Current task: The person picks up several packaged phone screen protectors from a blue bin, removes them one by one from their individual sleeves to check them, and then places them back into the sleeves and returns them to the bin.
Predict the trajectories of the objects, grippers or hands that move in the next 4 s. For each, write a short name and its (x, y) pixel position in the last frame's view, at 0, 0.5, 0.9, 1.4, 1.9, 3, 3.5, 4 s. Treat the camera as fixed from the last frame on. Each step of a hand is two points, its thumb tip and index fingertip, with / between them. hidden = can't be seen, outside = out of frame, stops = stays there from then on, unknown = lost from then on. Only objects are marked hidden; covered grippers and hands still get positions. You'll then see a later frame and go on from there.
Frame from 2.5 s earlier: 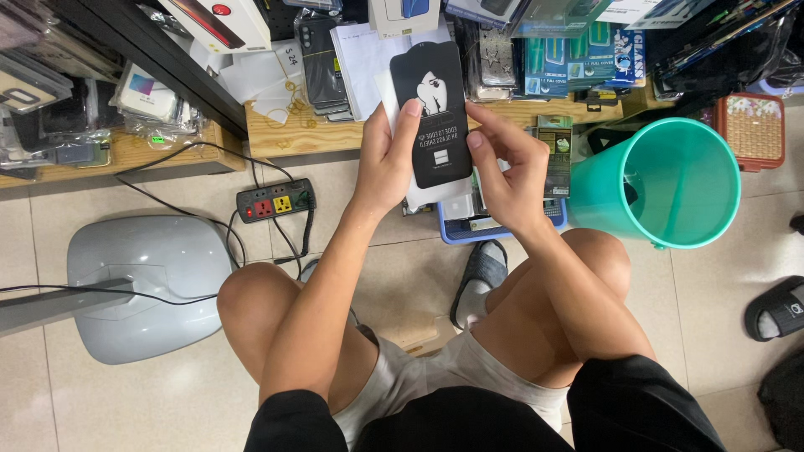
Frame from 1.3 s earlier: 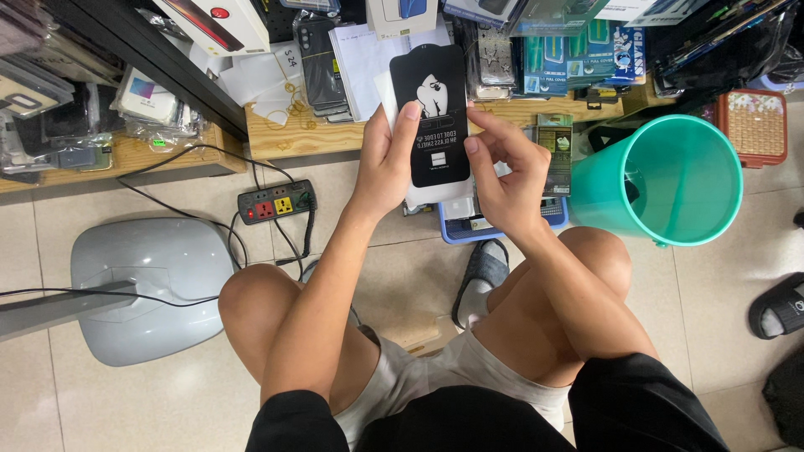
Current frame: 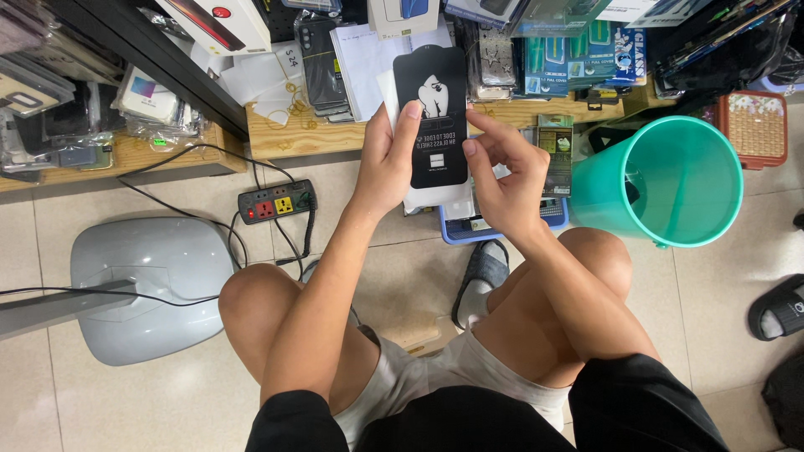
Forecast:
black printed screen protector: (432, 117) (439, 118) (466, 112) (593, 64) (551, 84) (514, 91) (472, 56) (453, 83)
translucent white sleeve: (425, 196) (428, 188) (437, 156) (460, 155) (468, 193) (461, 185) (447, 151) (443, 153)
left hand: (412, 98)/(431, 116) (419, 101)/(427, 129) (448, 130)/(438, 159) (465, 147)/(450, 171) (478, 170)/(481, 176) (466, 147)/(463, 170) (430, 115)/(441, 136) (418, 119)/(425, 150)
right hand: (473, 139)/(469, 112) (472, 138)/(478, 115) (444, 149)/(485, 95) (624, 94)/(598, 38) (578, 118)/(534, 69) (539, 153)/(505, 114) (482, 126)/(479, 129) (480, 129)/(474, 136)

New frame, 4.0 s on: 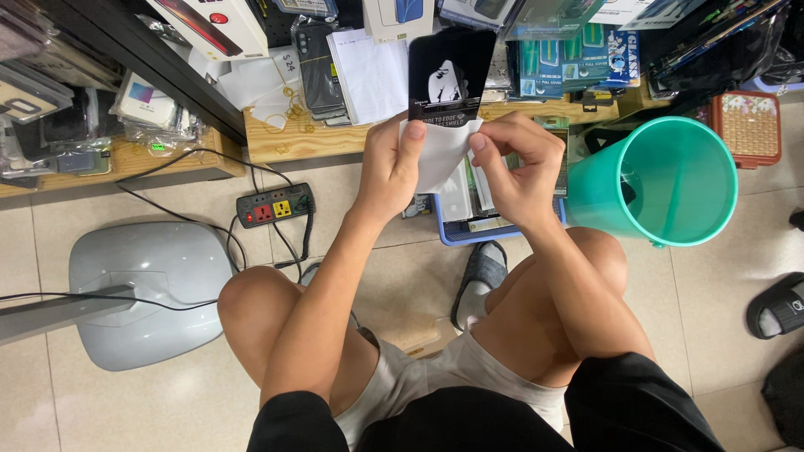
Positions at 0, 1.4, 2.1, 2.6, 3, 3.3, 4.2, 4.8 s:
black printed screen protector: (448, 85) (424, 160) (441, 140) hidden hidden hidden hidden hidden
translucent white sleeve: (440, 154) (409, 163) (426, 142) (428, 111) (429, 116) (477, 131) (493, 165) (493, 165)
left hand: (414, 121)/(422, 152) (376, 96)/(371, 144) (402, 101)/(416, 128) (418, 108)/(417, 117) (434, 118)/(417, 98) (439, 123)/(426, 101) (436, 118)/(430, 102) (434, 127)/(428, 110)
right hand: (475, 131)/(470, 138) (466, 151)/(479, 197) (466, 139)/(479, 161) (418, 173)/(451, 109) (434, 161)/(455, 132) (482, 167)/(494, 140) (460, 187)/(470, 189) (470, 191)/(473, 191)

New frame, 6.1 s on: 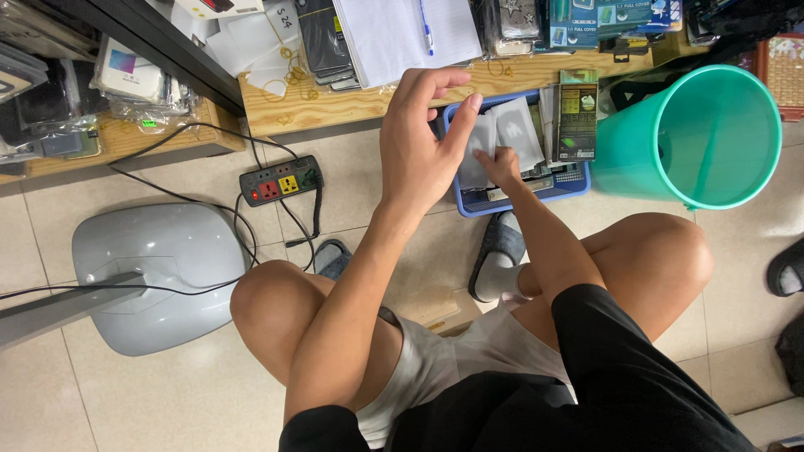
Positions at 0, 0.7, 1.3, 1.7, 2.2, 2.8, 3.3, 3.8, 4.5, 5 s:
black printed screen protector: hidden (490, 50) (414, 90) (449, 87) (475, 63) (520, 76) (561, 69) (600, 69) (614, 55) (505, 104)
translucent white sleeve: (475, 151) (503, 60) (462, 95) (562, 87) (591, 99) (697, 163) hidden (668, 180) (624, 101) (563, 13)
left hand: (474, 100)/(470, 83) (465, 90)/(444, 51) (400, 51)/(414, 59) (456, 56)/(452, 82) (486, 83)/(466, 116) (498, 130)/(475, 148) (508, 136)/(474, 150) (525, 155)/(526, 152) (477, 76)/(484, 100) (472, 69)/(468, 112)
right hand: (474, 150)/(483, 163) (505, 52)/(497, 66) (428, 197)/(438, 176) (453, 177)/(464, 186) (485, 146)/(484, 113) (542, 60)/(535, 100) (603, 24)/(593, 67) (629, 123)/(574, 20) (689, 31)/(598, 16) (557, 72)/(477, 91)

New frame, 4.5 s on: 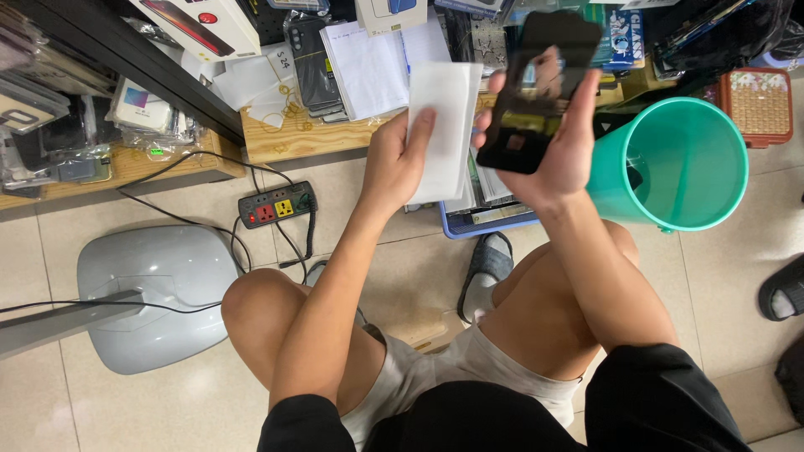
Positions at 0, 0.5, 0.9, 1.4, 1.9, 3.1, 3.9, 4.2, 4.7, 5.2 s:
black printed screen protector: (538, 93) (453, 135) (448, 132) (425, 144) (420, 145) (436, 131) (430, 134) stops
translucent white sleeve: (441, 131) (422, 71) (414, 69) (387, 75) (384, 73) (379, 83) (377, 76) stops
left hand: (429, 111)/(441, 131) (420, 105)/(422, 141) (412, 103)/(418, 138) (403, 92)/(419, 116) (368, 93)/(381, 130) (373, 91)/(391, 115) (387, 91)/(398, 122) (386, 91)/(391, 125) (387, 89)/(398, 117) (389, 92)/(394, 127)
right hand: (594, 74)/(521, 62) (496, 107)/(429, 123) (490, 112)/(421, 124) (461, 127)/(395, 144) (454, 130)/(397, 152) (472, 116)/(409, 143) (466, 119)/(403, 146) stops

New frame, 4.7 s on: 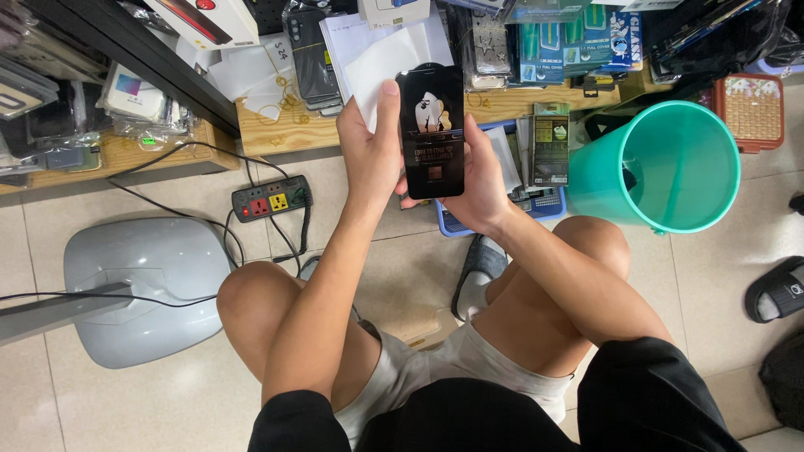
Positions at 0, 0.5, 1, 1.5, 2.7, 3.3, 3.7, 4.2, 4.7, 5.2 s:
black printed screen protector: (432, 131) (434, 130) (444, 95) (428, 102) (428, 106) (428, 106) (431, 107) (432, 107) (457, 99) (581, 67)
translucent white sleeve: (382, 68) (386, 67) (411, 98) (395, 107) (390, 104) (389, 103) (388, 100) (388, 99) (409, 115) (459, 144)
left hand: (393, 82)/(402, 111) (395, 86)/(397, 122) (391, 94)/(409, 68) (408, 92)/(409, 109) (407, 90)/(396, 124) (408, 91)/(395, 128) (411, 93)/(401, 121) (412, 94)/(400, 119) (431, 105)/(423, 89) (465, 142)/(450, 159)
right hand: (467, 116)/(402, 141) (469, 118)/(406, 139) (448, 124)/(467, 77) (470, 114)/(460, 88) (462, 126)/(465, 102) (463, 125)/(466, 103) (463, 126)/(468, 106) (464, 126)/(470, 106) (437, 131)/(478, 72) (639, 67)/(573, 40)

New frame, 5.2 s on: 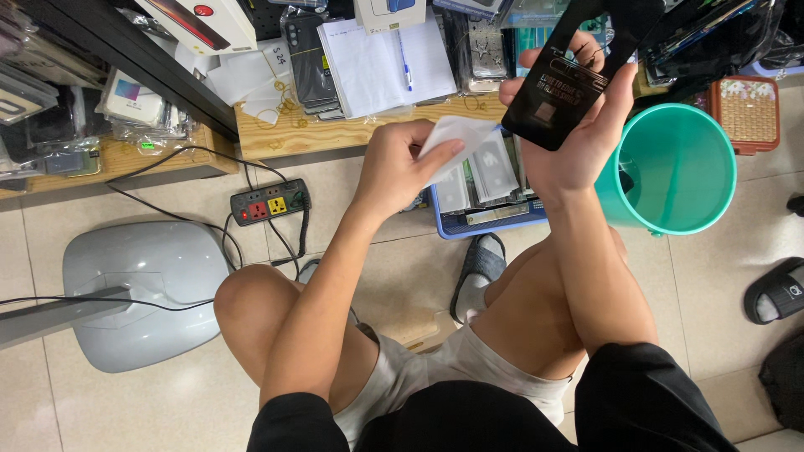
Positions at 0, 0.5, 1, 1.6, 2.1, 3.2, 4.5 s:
black printed screen protector: (574, 69) (520, 91) (506, 100) (522, 97) (540, 100) (444, 144) (442, 101)
translucent white sleeve: (455, 146) (459, 159) (461, 186) (458, 184) (461, 177) (444, 144) (442, 101)
left hand: (461, 143)/(447, 160) (468, 161)/(420, 170) (474, 175)/(422, 177) (471, 164)/(443, 182) (464, 143)/(439, 172) (420, 102)/(402, 141) (422, 106)/(413, 109)
right hand: (631, 69)/(567, 43) (563, 89)/(501, 87) (548, 99)/(478, 89) (564, 99)/(524, 85) (613, 84)/(563, 25) (515, 109)/(500, 96) (479, 107)/(476, 135)

